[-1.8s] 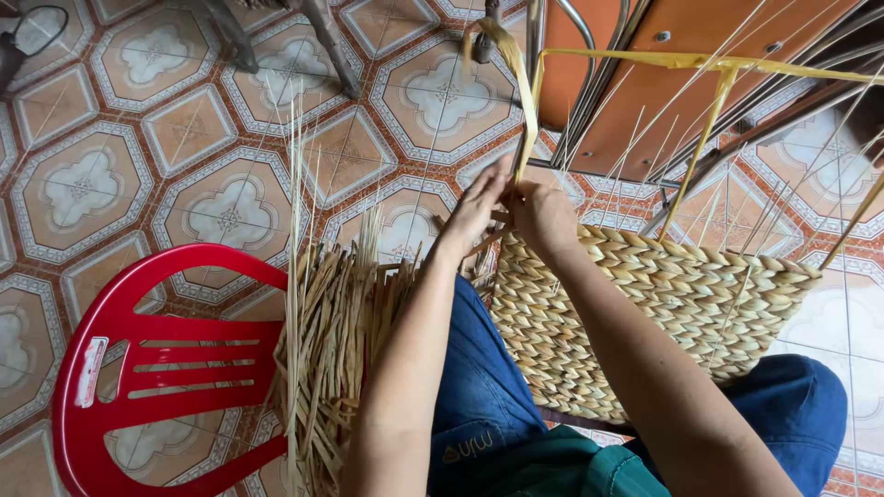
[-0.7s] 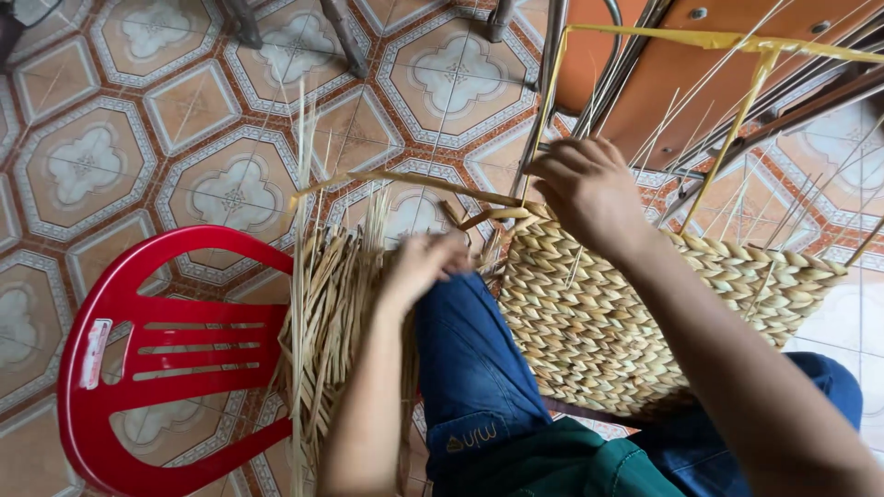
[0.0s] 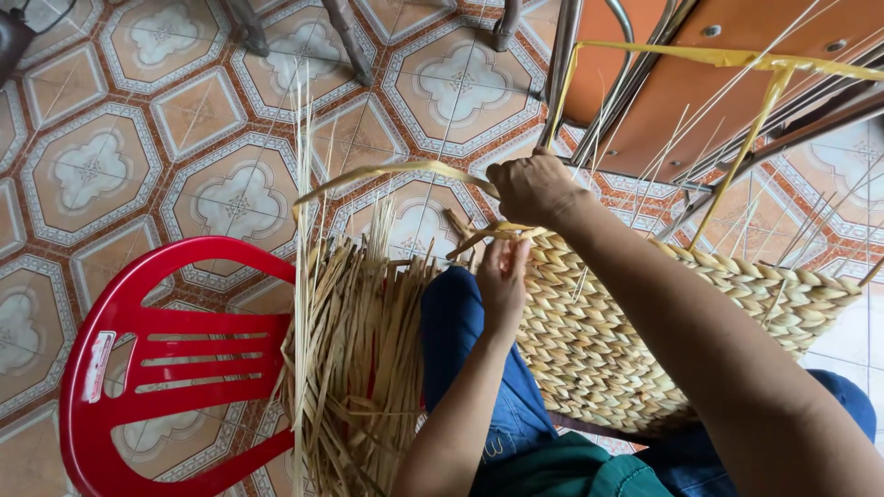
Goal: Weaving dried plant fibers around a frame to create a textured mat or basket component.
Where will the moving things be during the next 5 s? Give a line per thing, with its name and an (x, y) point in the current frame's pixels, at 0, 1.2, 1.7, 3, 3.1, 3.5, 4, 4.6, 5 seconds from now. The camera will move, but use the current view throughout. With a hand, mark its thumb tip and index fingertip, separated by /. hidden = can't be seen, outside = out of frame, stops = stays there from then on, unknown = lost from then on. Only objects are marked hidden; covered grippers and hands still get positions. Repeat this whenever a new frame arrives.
woven fiber panel on yellow frame: (663, 315) (671, 316) (659, 315) (677, 317) (679, 320) (684, 320) (678, 319) stops
long pale dried fiber strand: (407, 167) (428, 207) (418, 207) (739, 225) (742, 239) (721, 189) (721, 301) (735, 268) (732, 270)
short brownish dried fiber strand: (477, 239) (579, 182) (611, 240) (563, 286) (560, 291) (549, 274) (582, 265) (572, 284) (601, 243)
left hand: (527, 242)/(526, 243) (521, 221)/(541, 220) (524, 211)/(525, 210) (547, 209)/(547, 201) (546, 210)/(547, 202) (562, 199)/(561, 197) (569, 203)/(573, 200) (555, 220)/(569, 210) (553, 211)/(567, 208)
right hand: (505, 186)/(506, 186) (554, 215)/(571, 184) (542, 228)/(548, 224) (629, 223)/(612, 217) (580, 219)/(575, 204) (623, 242)/(611, 240) (640, 256)/(656, 253) (609, 208)/(604, 204) (561, 248)/(572, 210)

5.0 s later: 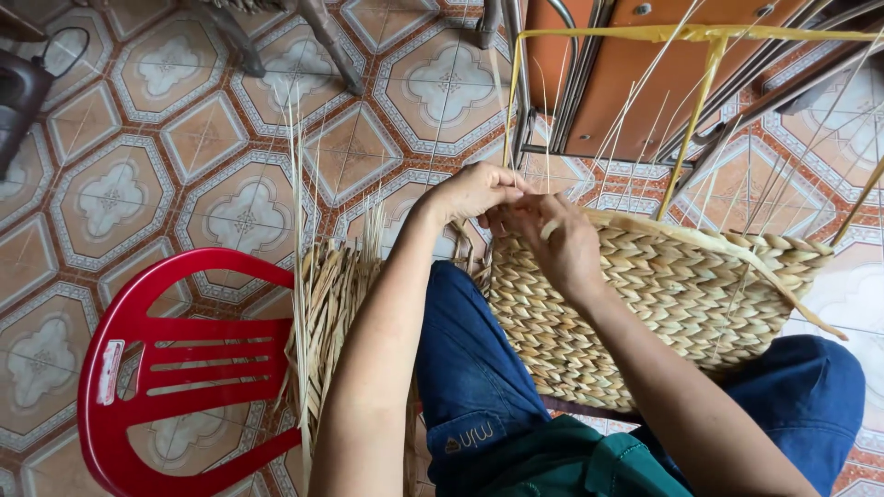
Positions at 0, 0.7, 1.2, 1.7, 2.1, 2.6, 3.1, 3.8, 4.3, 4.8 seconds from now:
long pale dried fiber strand: (698, 237) (693, 312) (691, 334) (684, 327) (702, 270) (705, 193) (710, 236) (687, 241) (695, 205) (721, 288)
short brownish dried fiber strand: (536, 221) (566, 183) (559, 215) (549, 207) (556, 215) (561, 245) (554, 256) hidden hidden hidden
left hand: (518, 196)/(533, 192) (522, 199)/(518, 191) (534, 202)/(538, 200) (531, 203)/(529, 186) (528, 202)/(536, 191) (532, 197)/(532, 190) (546, 205)/(549, 205) (558, 187)/(544, 168) (553, 213)/(561, 210) (547, 208)/(549, 204)
right hand: (523, 231)/(528, 192) (532, 203)/(542, 192) (548, 219)/(543, 202) (549, 221)/(553, 207) (584, 231)/(586, 224) (562, 198)/(568, 168) (603, 218)/(595, 192) (554, 232)/(566, 211) (558, 216)/(566, 211) (578, 198)/(581, 182)

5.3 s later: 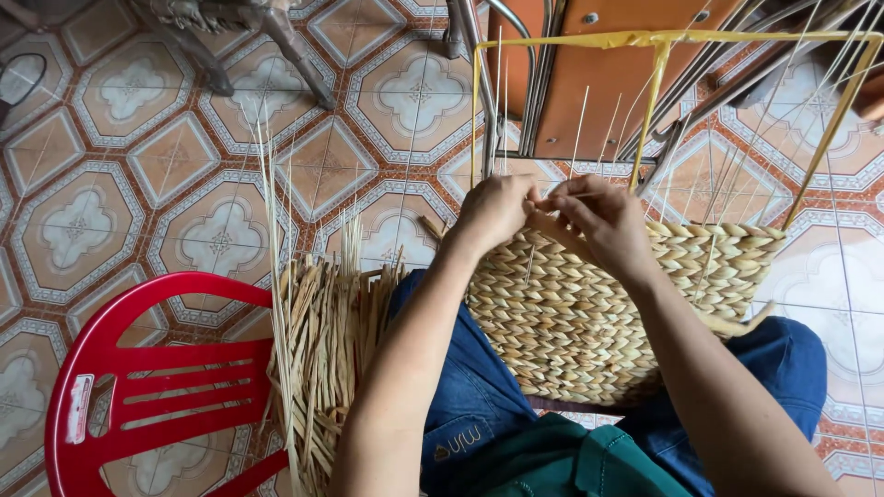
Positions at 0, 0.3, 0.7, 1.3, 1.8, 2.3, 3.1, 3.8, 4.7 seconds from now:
long pale dried fiber strand: (649, 283) (635, 290) (593, 258) (589, 259) (583, 254) (608, 269) (614, 307) (613, 311) (632, 314)
left hand: (526, 205)/(534, 204) (548, 209)/(555, 201) (475, 189)/(473, 179) (508, 204)/(513, 193) (514, 203)/(493, 189) (552, 197)/(549, 177) (365, 331)/(356, 317) (341, 312)/(340, 305) (539, 198)/(533, 195)
right hand: (567, 199)/(559, 199) (567, 218)/(582, 204) (578, 224)/(601, 228) (581, 224)/(601, 228) (580, 227)/(600, 229) (613, 230)/(619, 224) (631, 337)/(633, 337) (659, 318)/(664, 300) unknown

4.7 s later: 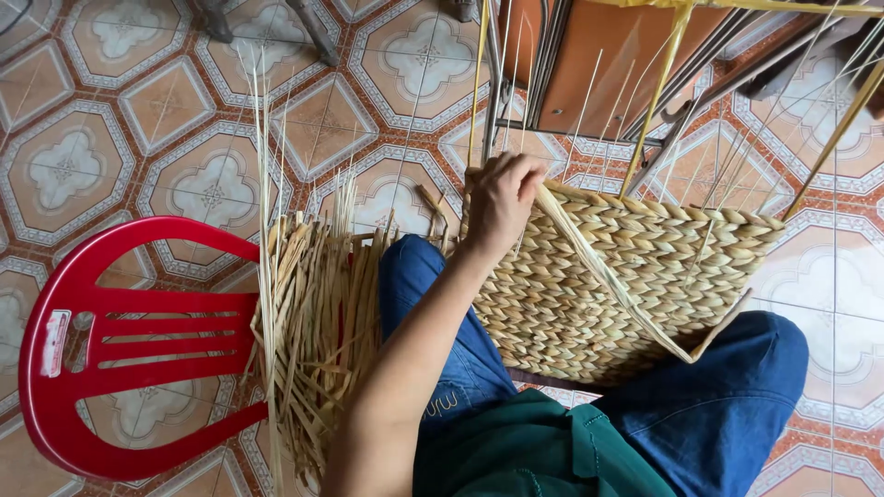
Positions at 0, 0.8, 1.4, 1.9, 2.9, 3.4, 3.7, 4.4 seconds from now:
woven fiber panel on yellow frame: (608, 272) (608, 269) (596, 274) (589, 276) (595, 282) (587, 283) (597, 279) (596, 277)
long pale dried fiber strand: (622, 297) (596, 282) (602, 292) (606, 298) (673, 183) (698, 191) (621, 223) (694, 250)
long tan dried fiber strand: hidden (698, 225) (708, 238) (683, 236) (710, 276) (627, 279) (646, 281) (705, 298)
left hand: (539, 173)/(534, 169) (527, 181)/(525, 173) (535, 174)/(524, 167) (537, 172)/(528, 167) (541, 187)/(545, 180) (543, 192)/(549, 194) (557, 178)/(562, 179) (565, 185)/(568, 181)

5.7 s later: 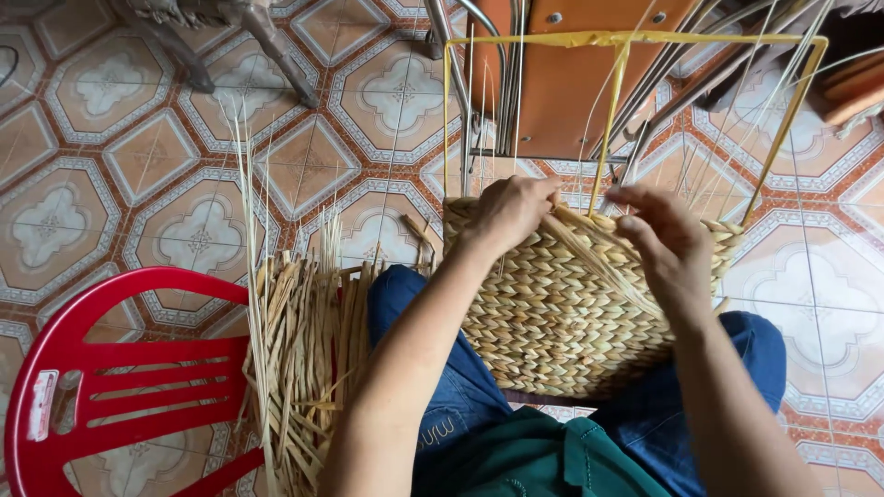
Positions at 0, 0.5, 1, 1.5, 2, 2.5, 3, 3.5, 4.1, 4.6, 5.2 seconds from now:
long pale dried fiber strand: (608, 243) (597, 229) (598, 222) (690, 160) (707, 234) (646, 231) (621, 227) (684, 243) (719, 256) (669, 252) (657, 244)
long tan dried fiber strand: (628, 287) (713, 313) (740, 305) (700, 282) (644, 281) (648, 273) (672, 213) (698, 149) (702, 134) (716, 237) (719, 220)
left hand: (546, 199)/(553, 201) (537, 191)/(533, 186) (556, 204)/(550, 190) (552, 210)/(553, 202) (560, 208)/(566, 210) (557, 192)/(558, 184) (581, 216)/(580, 208) (573, 227)/(567, 218) (579, 206)/(588, 202) (558, 208)/(561, 192) (594, 207)/(592, 210)
right hand: (621, 219)/(618, 201) (597, 230)/(614, 224) (613, 225)/(610, 217) (584, 198)/(580, 202) (625, 211)/(618, 191) (631, 223)/(657, 226) (646, 242)/(643, 229) (583, 205)/(588, 180) (632, 171)/(623, 162) (813, 241)/(799, 238) (713, 243)/(717, 229)

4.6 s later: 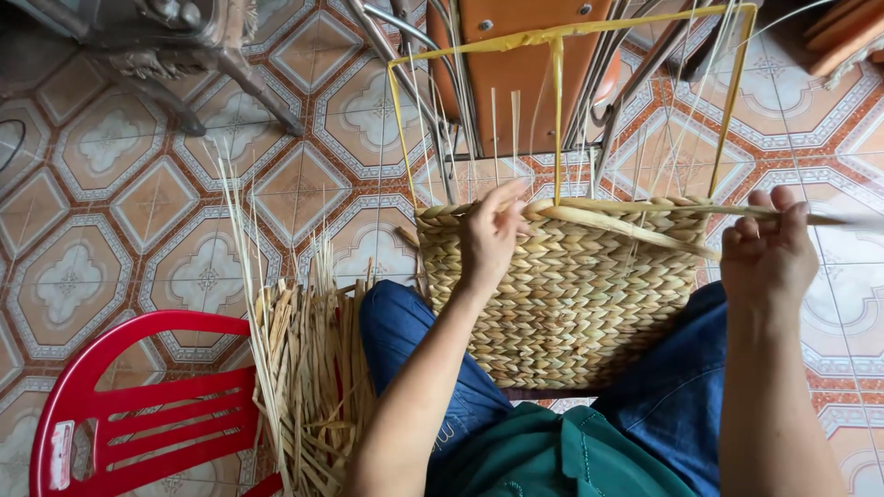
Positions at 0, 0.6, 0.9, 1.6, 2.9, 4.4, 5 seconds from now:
woven fiber panel on yellow frame: (559, 276) (554, 283) (552, 280) (551, 279) (551, 277) (547, 285) (539, 280)
long pale dried fiber strand: (635, 232) (628, 224) (593, 229) (611, 246) hidden hidden (647, 244)
long tan dried fiber strand: (691, 208) (681, 193) (635, 131) (611, 196) (674, 176) (693, 150) (649, 204)
left hand: (521, 204)/(523, 187) (561, 197)/(560, 200) (559, 195)/(553, 199) (562, 192)/(575, 190) (572, 196)/(576, 190) (594, 198)/(589, 196) (602, 202)/(614, 193)
right hand: (782, 200)/(769, 198) (668, 219)/(670, 204) (623, 208)/(632, 172) (614, 200)/(605, 182) (598, 199)/(599, 173) (624, 200)/(621, 191) (647, 211)/(667, 192)

